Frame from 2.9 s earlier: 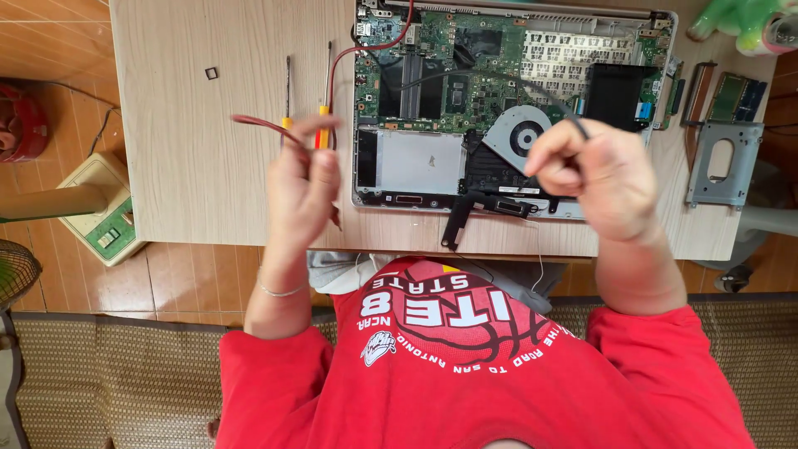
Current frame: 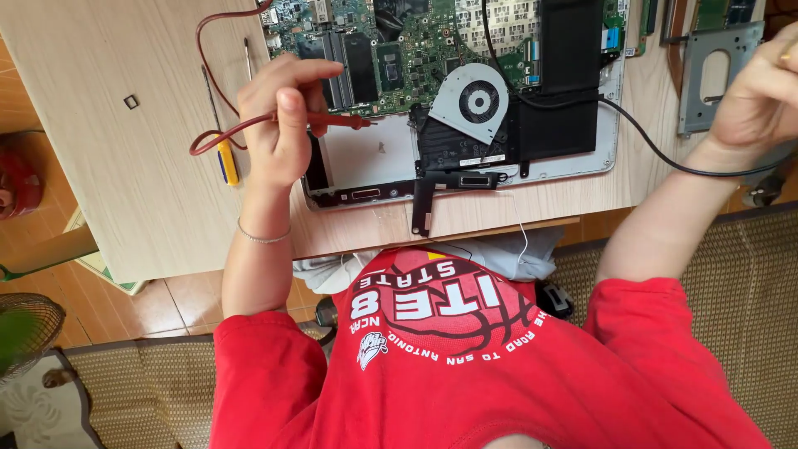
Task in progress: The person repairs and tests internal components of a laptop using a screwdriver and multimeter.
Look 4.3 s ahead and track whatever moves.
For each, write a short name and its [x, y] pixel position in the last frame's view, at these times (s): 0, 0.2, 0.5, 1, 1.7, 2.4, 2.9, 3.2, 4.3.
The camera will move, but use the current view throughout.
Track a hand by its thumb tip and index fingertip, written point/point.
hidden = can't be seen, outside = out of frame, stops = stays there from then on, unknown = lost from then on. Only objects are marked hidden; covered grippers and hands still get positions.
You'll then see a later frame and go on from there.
red multimeter probe: [324, 120] [327, 122] [342, 130] [347, 131] [343, 91] [325, 76] [300, 76] [305, 61] [275, 62]
black multimeter probe: hidden hidden [539, 52] [581, 22] [604, 41] [548, 64] [517, 86] [538, 8] [420, 52]
left hand: [287, 90]/[333, 72] [283, 94]/[338, 83] [303, 99]/[355, 96] [317, 103]/[360, 100] [311, 95]/[349, 81] [280, 47]/[331, 63] [330, 53]/[309, 62] [291, 39]/[323, 35] [278, 43]/[302, 46]

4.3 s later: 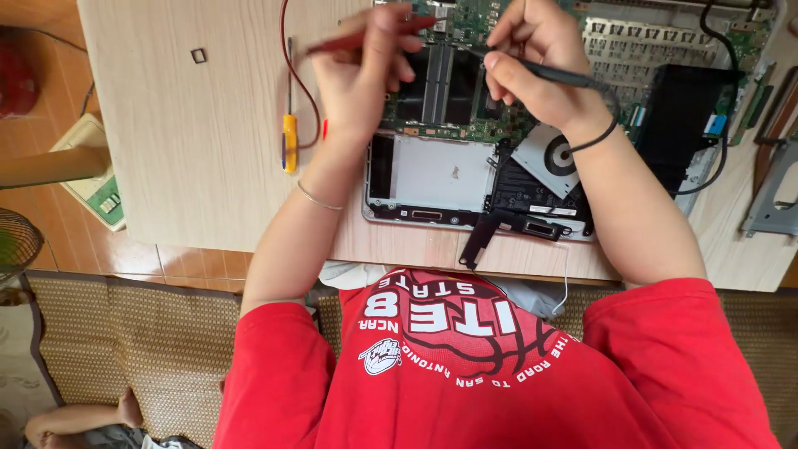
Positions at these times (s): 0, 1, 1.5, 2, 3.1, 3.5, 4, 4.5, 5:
red multimeter probe: [372, 35] [386, 55] [390, 54] [385, 56] [386, 51] stops
black multimeter probe: [539, 70] [607, 45] [587, 34] [592, 40] [578, 47] [575, 50] [577, 52] [557, 68] [527, 78]
left hand: [384, 15]/[405, 24] [421, 38]/[416, 44] [426, 35]/[421, 43] [421, 38]/[417, 45] [417, 32]/[409, 42] [412, 26]/[405, 41] stops
right hand: [492, 56]/[499, 48] outside [562, 2]/outside outside outside outside outside [528, 52]/[524, 15] [486, 68]/[482, 63]

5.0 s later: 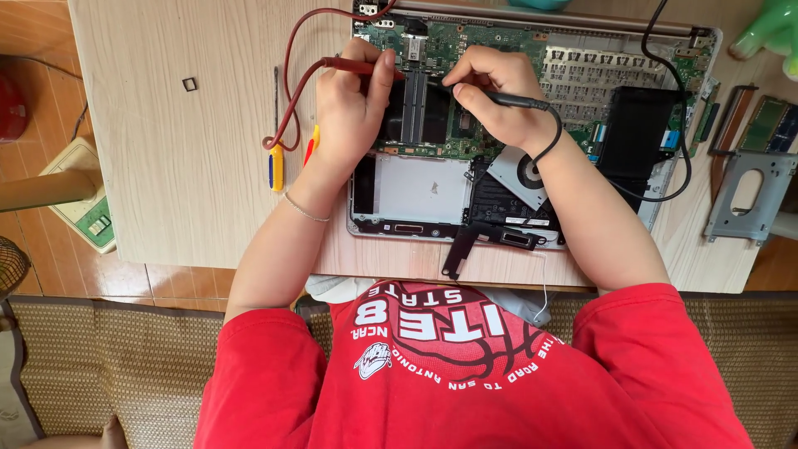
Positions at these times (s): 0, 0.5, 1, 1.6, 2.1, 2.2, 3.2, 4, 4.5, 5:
black multimeter probe: [495, 96] [497, 92] [488, 95] [490, 97] [499, 96] [500, 95] [529, 90] [504, 107] stops
left hand: [390, 53]/[381, 67] [390, 54]/[382, 69] [404, 57]/[389, 66] [403, 56]/[393, 69] [398, 54]/[392, 65] [399, 54]/[393, 64] [384, 54]/[380, 66] [395, 61]/[382, 73] [401, 63]/[388, 72] [402, 64]/[388, 73]
right hand: [457, 88]/[454, 84] [457, 81]/[451, 80] [449, 85]/[447, 81] [452, 89]/[449, 84] [457, 88]/[451, 85] [458, 88]/[450, 85] [479, 77]/[470, 77] [460, 97]/[455, 98] [460, 97]/[461, 83] [457, 97]/[470, 85]

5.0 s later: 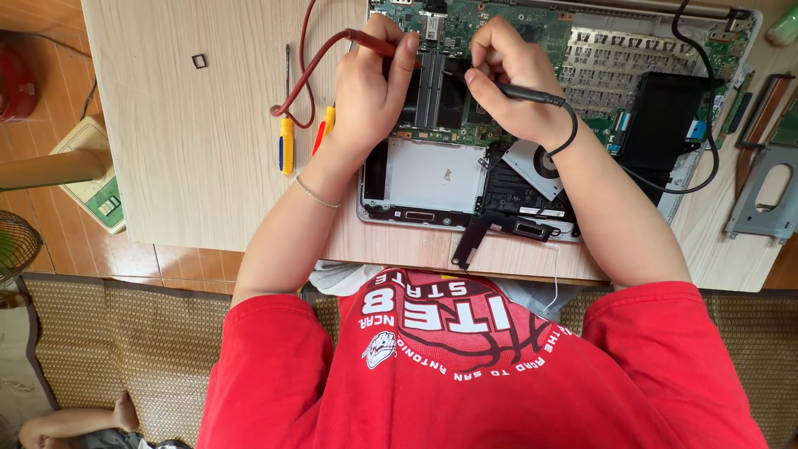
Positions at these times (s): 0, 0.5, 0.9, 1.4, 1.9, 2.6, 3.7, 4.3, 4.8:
red multimeter probe: [382, 47] [382, 47] [386, 49] [382, 55] [385, 54] [401, 56] [385, 50] stops
black multimeter probe: [514, 91] [519, 87] [510, 98] [511, 94] [516, 100] [505, 105] [519, 100] [507, 107] [509, 106]
left hand: [413, 36]/[397, 46] [413, 38]/[398, 49] [417, 39]/[404, 50] [418, 48]/[406, 54] [419, 48]/[404, 60] [433, 54]/[411, 60] [415, 49]/[398, 63] [422, 55]/[405, 64] [421, 53]/[404, 63]
right hand: [468, 74]/[483, 62] [474, 73]/[486, 63] [464, 81]/[474, 68] [467, 77]/[482, 67] [468, 85]/[483, 73] [461, 91]/[475, 81] [465, 90]/[481, 83] [459, 99]/[473, 90] [459, 100]/[474, 91]

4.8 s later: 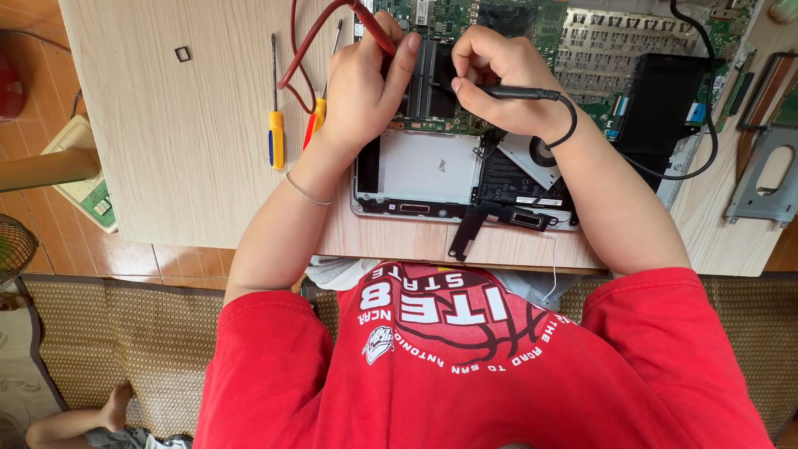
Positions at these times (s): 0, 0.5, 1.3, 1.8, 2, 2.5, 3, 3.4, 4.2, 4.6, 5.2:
red multimeter probe: [379, 34] [379, 34] [383, 37] [387, 41] [393, 43] [403, 38] [407, 38] [405, 39] [374, 81] [384, 83] [397, 70]
black multimeter probe: [506, 91] [506, 92] [510, 86] [511, 95] [512, 93] [511, 94] [510, 91] [509, 90] [515, 103] [511, 105] [505, 109]
left hand: [413, 38]/[396, 49] [413, 38]/[396, 48] [416, 39]/[398, 50] [416, 46]/[399, 60] [421, 50]/[405, 55] [429, 48]/[413, 48] [432, 49]/[415, 50] [431, 49]/[415, 49] [417, 61]/[382, 83] [422, 68]/[389, 88] [432, 66]/[399, 80]
right hand: [455, 86]/[470, 76] [454, 86]/[469, 76] [457, 83]/[474, 75] [459, 94]/[473, 85] [458, 94]/[471, 84] [456, 95]/[471, 83] [456, 91]/[471, 80] [455, 90]/[470, 79] [462, 107]/[473, 96] [458, 112]/[469, 100] [456, 111]/[465, 100]

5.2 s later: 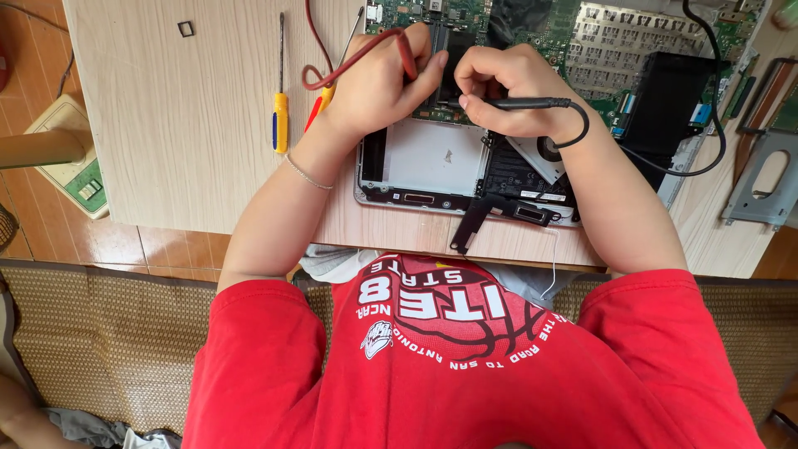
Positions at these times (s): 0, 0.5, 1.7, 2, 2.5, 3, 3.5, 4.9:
red multimeter probe: [408, 59] [395, 19] [385, 40] [386, 40] [384, 38] [374, 43] [376, 40] [392, 50]
black multimeter probe: [515, 104] [516, 67] [508, 81] [509, 81] [498, 86] [494, 93] [495, 91] [521, 92]
left hand: [443, 57]/[409, 70] [420, 16]/[403, 9] [413, 25]/[392, 34] [412, 24]/[394, 36] [410, 23]/[393, 36] [405, 30]/[389, 41] [405, 26]/[389, 36] [418, 38]/[398, 39]
right hand: [465, 104]/[474, 93] [476, 59]/[484, 46] [470, 71]/[481, 63] [469, 70]/[481, 64] [463, 72]/[474, 64] [459, 82]/[472, 72] [460, 82]/[474, 71] [478, 83]/[487, 73]

